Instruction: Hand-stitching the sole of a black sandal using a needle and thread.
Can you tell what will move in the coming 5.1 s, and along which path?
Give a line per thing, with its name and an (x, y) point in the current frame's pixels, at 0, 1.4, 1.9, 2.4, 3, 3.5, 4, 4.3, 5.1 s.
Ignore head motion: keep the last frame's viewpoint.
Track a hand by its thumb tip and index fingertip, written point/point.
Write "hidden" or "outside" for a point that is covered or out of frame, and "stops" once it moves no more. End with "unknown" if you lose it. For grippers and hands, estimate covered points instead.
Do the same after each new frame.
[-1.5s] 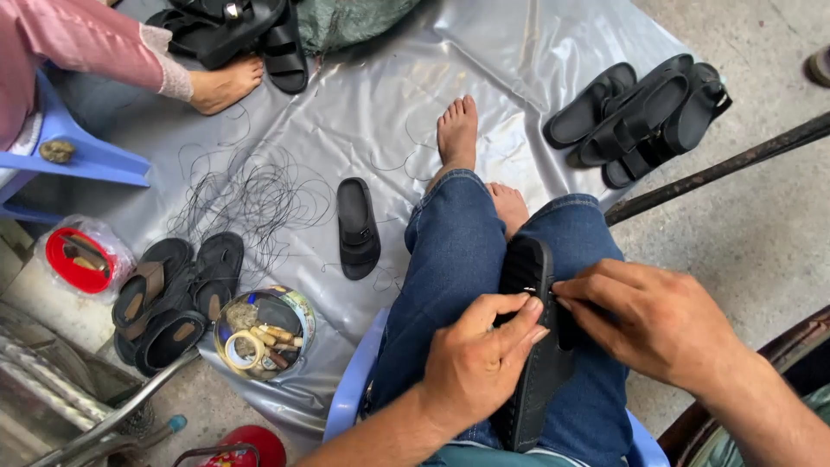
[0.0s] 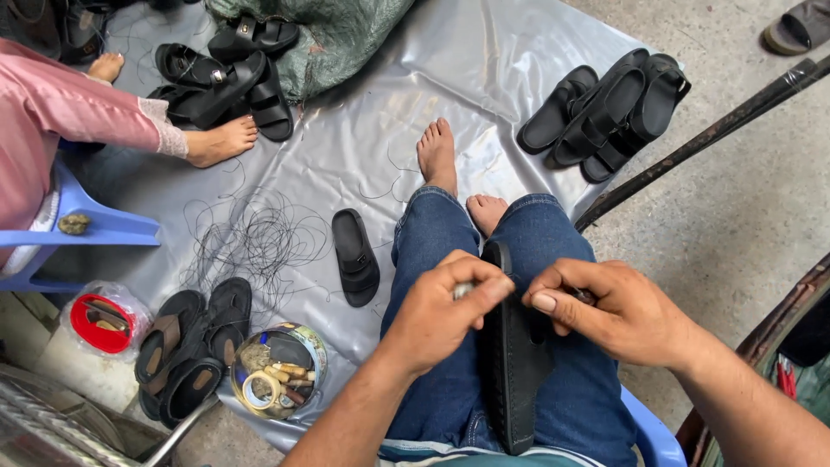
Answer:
black slide sandal with stitched sole: (516, 350) (516, 350) (516, 350) (511, 352) (505, 346) (501, 339) (506, 347) (506, 347) (515, 358)
stitching awl needle: (576, 294) (541, 276) (558, 286) (530, 284) (529, 285) (511, 281) (516, 281) (524, 287) (578, 292)
black stitching thread: (516, 293) (452, 326) (514, 288) hidden hidden (495, 291) (475, 305) (481, 300) (537, 266)
left hand: (507, 285)/(506, 292) (430, 349)/(462, 362) (459, 313)/(477, 283) (503, 326)/(487, 290) (506, 316)/(497, 293) (502, 317)/(491, 294) (459, 322)/(466, 305) (473, 317)/(486, 305) (530, 317)/(523, 262)
right hand: (539, 301)/(531, 307) (516, 281)/(514, 273) (528, 306)/(524, 291) (563, 293)/(512, 278) (560, 300)/(522, 275) (534, 288)/(508, 277) (531, 298)/(516, 278) (534, 299)/(511, 277) (611, 296)/(554, 252)

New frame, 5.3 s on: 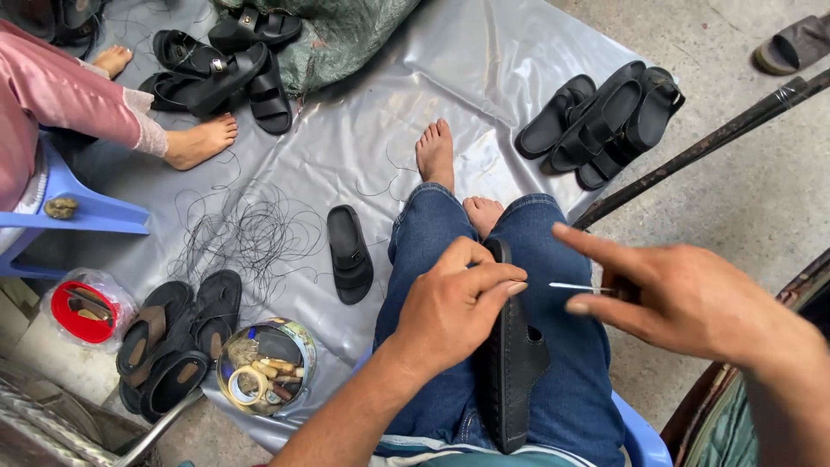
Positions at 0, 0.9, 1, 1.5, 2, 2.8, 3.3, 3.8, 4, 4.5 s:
black slide sandal with stitched sole: (512, 350) (510, 346) (510, 346) (510, 346) (510, 346) (509, 334) (502, 329) (503, 331) stops
stitching awl needle: (586, 288) (549, 274) (553, 264) (551, 282) (529, 269) (522, 267) (507, 268) (519, 272) (520, 271) hidden
black stitching thread: (529, 283) (485, 285) (520, 267) (509, 274) hidden hidden (485, 281) (470, 300) (483, 274) (536, 247)
left hand: (517, 285)/(524, 273) (463, 307)/(473, 294) (484, 337)/(502, 348) (477, 295)/(491, 272) (427, 273)/(418, 250) (505, 315)/(500, 289) (501, 324)/(496, 293) (460, 320)/(466, 311) (469, 276)/(472, 261) (485, 289)/(504, 255)
right hand: (580, 313)/(553, 226) (538, 287)/(538, 277) (537, 279)/(530, 268) (524, 280)/(517, 273) (562, 280)/(517, 263) (542, 267)/(516, 267) (519, 272)/(514, 267) (539, 282)/(514, 263) (537, 283)/(515, 263) (623, 241)/(561, 213)

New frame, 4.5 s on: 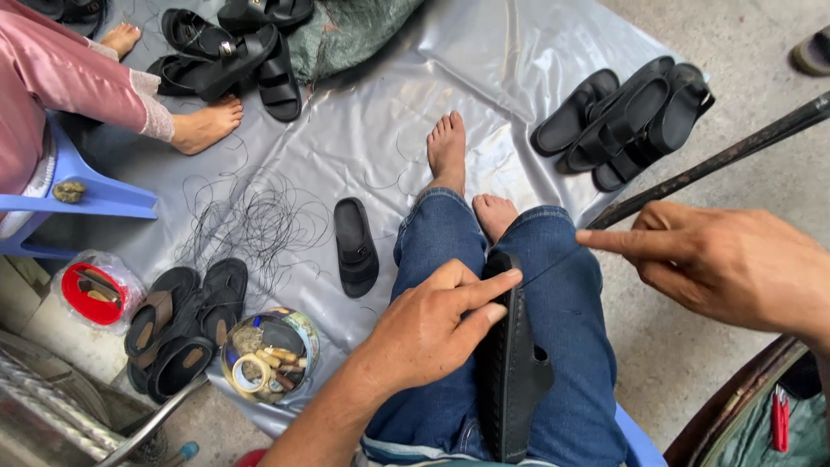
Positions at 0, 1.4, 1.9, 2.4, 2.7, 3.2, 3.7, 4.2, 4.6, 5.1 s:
black slide sandal with stitched sole: (514, 359) (519, 363) (519, 363) (519, 363) (520, 361) (517, 360) (518, 357) (522, 359) (525, 362) (529, 366)
stitching awl needle: hidden (559, 266) (574, 284) (539, 302) (540, 299) (535, 296) (527, 289) (535, 294) (538, 299) (570, 303)
black stitching thread: (551, 265) (481, 315) (522, 281) hidden hidden hidden hidden (513, 308) (530, 299) (549, 290)
left hand: (495, 310)/(517, 274) (495, 352)/(510, 324) (477, 320)/(500, 286) (490, 323)/(491, 275) (508, 329)/(512, 272) (513, 332)/(512, 272) (514, 326)/(509, 264) (505, 327)/(511, 318) (492, 316)/(529, 260) (543, 328)/(542, 277)
right hand: (645, 265)/(580, 231) (538, 273)/(526, 260) (545, 289)/(537, 279) (576, 322)/(529, 297) (580, 319)/(529, 294) (567, 317)/(530, 293) (542, 305)/(533, 287) (550, 318)/(534, 291) (563, 327)/(532, 288) (619, 317)/(563, 269)

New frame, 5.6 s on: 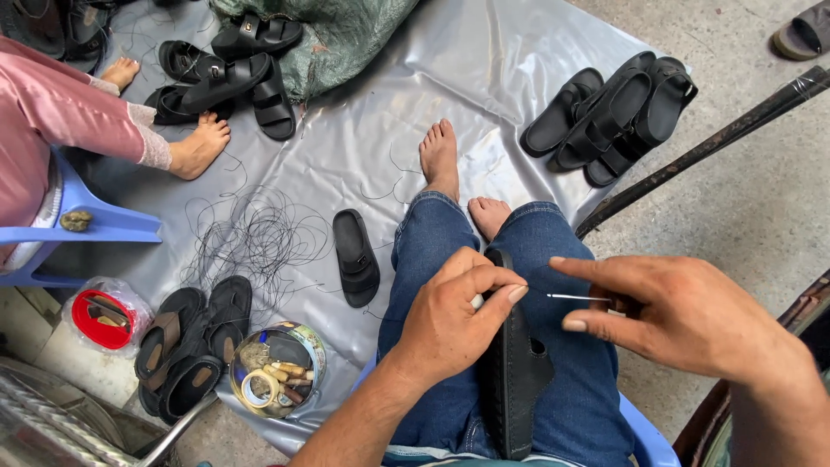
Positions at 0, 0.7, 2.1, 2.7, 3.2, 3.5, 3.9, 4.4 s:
stitching awl needle: (586, 298) (563, 274) (553, 315) (557, 294) hidden hidden hidden hidden
red thread snips: (786, 392) (786, 392) (786, 392) (786, 392) (808, 398) (779, 412) (765, 373) (550, 312)
black stitching thread: (529, 288) (521, 285) (472, 298) hidden hidden hidden hidden hidden
left hand: (517, 291)/(523, 286) (513, 293)/(520, 281) (480, 354)/(480, 295) (472, 315)/(494, 284) (432, 287)/(433, 261) (537, 298)/(539, 282) (504, 300)/(499, 302) (484, 299)/(478, 314)
right hand: (573, 332)/(546, 263) (529, 291)/(524, 261) (525, 323)/(527, 320) (526, 292)/(530, 289) (790, 398)/(802, 385) (760, 410)/(773, 409) (748, 364)/(757, 329) (530, 323)/(528, 294)

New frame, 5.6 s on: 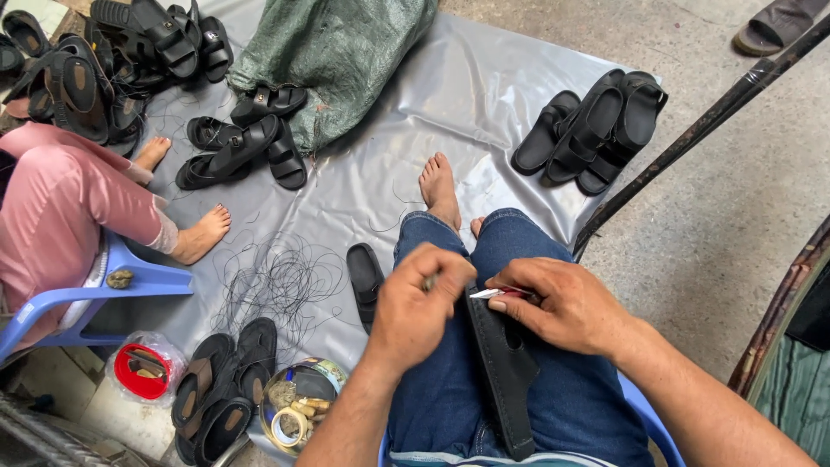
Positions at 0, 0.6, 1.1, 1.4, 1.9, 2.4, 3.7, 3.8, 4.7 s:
black slide sandal with stitched sole: (503, 368) (527, 355) (546, 356) (544, 352) (536, 265) (485, 282) (478, 286) (480, 289) (486, 293)
red thread snips: (503, 294) (587, 292) (592, 282) (606, 253) (631, 286) (544, 423) (825, 385) (806, 376) (806, 376)
left hand: (464, 262)/(470, 274) (511, 286)/(517, 275) (553, 282)/(553, 275) (535, 258)/(546, 257) (413, 283)/(453, 280) (488, 352)/(463, 295) (500, 326)/(467, 299) (515, 342)/(464, 305) (504, 361)/(488, 342)
right hand: (487, 302)/(493, 290) (582, 308)/(579, 285) (584, 294)/(594, 280) (593, 266)/(590, 248) (608, 274)/(608, 228) (554, 412)/(538, 391) (824, 385)/outside (808, 369)/outside (550, 364)/(515, 342)

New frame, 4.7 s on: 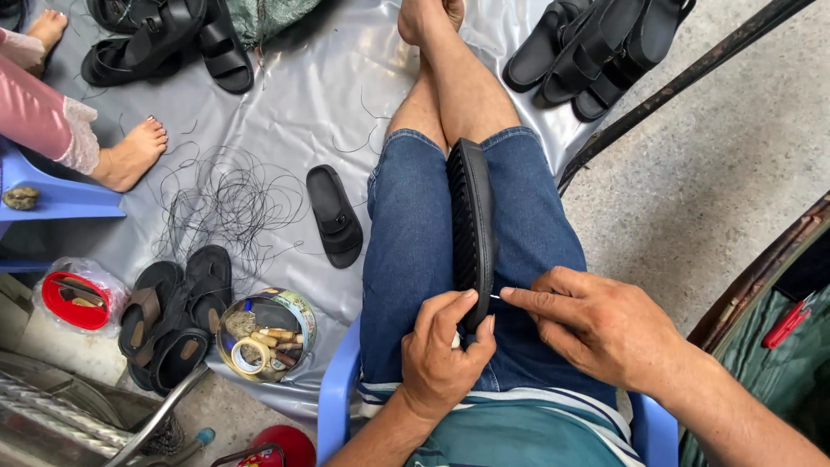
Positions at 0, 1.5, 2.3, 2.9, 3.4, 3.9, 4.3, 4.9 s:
stitching awl needle: (503, 298) (496, 287) (492, 301) (500, 297) (498, 296) (581, 273) (638, 257) (551, 301)
black stitching thread: hidden hidden (463, 346) (466, 304) (478, 299) (561, 302) (624, 303) hidden
left hand: (486, 313)/(471, 294) (493, 316)/(483, 294) (452, 359)/(455, 347) (453, 314)/(464, 304) (468, 318)/(494, 282) (462, 326)/(482, 278) (129, 343)/(125, 330) (503, 343)/(457, 256)
right hand: (540, 319)/(502, 294) (510, 299)/(511, 283) (481, 343)/(473, 338) (500, 315)/(491, 274) (514, 318)/(499, 288) (650, 316)/(631, 279) (619, 273)/(632, 249) (546, 322)/(527, 274)

